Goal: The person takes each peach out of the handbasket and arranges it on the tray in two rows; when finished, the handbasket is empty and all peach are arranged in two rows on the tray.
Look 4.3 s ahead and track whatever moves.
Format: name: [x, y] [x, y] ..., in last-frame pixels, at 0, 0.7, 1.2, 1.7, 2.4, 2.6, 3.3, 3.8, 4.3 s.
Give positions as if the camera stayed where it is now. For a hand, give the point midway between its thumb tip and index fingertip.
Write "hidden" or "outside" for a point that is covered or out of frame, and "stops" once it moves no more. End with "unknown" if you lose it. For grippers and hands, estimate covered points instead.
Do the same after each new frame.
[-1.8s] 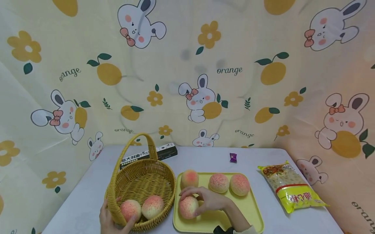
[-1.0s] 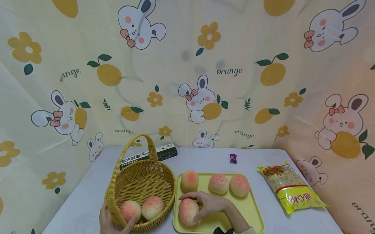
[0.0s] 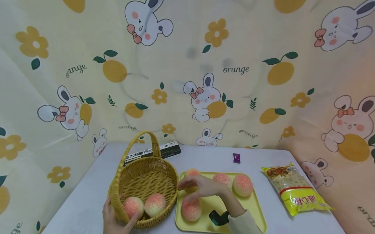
pink and cream peach: [133, 208] [133, 208] [133, 208] [133, 208] [133, 206] [133, 201] [154, 179] [185, 173] [216, 185]
right hand: [184, 193] [137, 196] [129, 203] [130, 209] [131, 206] [133, 198] [156, 175] [187, 169] [218, 183]

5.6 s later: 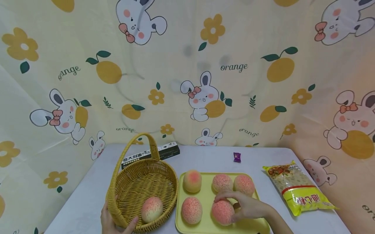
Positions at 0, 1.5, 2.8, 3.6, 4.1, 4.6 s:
pink and cream peach: [152, 209] [152, 209] [152, 209] [151, 211] [150, 210] [151, 193]
right hand: [226, 210] [204, 189] [147, 198] [151, 207] [150, 205] [152, 190]

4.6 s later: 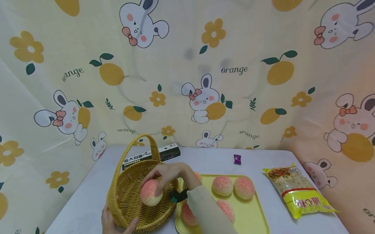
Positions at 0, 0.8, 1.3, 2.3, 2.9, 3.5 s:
pink and cream peach: [151, 193] [209, 177] [253, 190] [255, 217] stops
right hand: [152, 190] [209, 175] [253, 188] [255, 213] stops

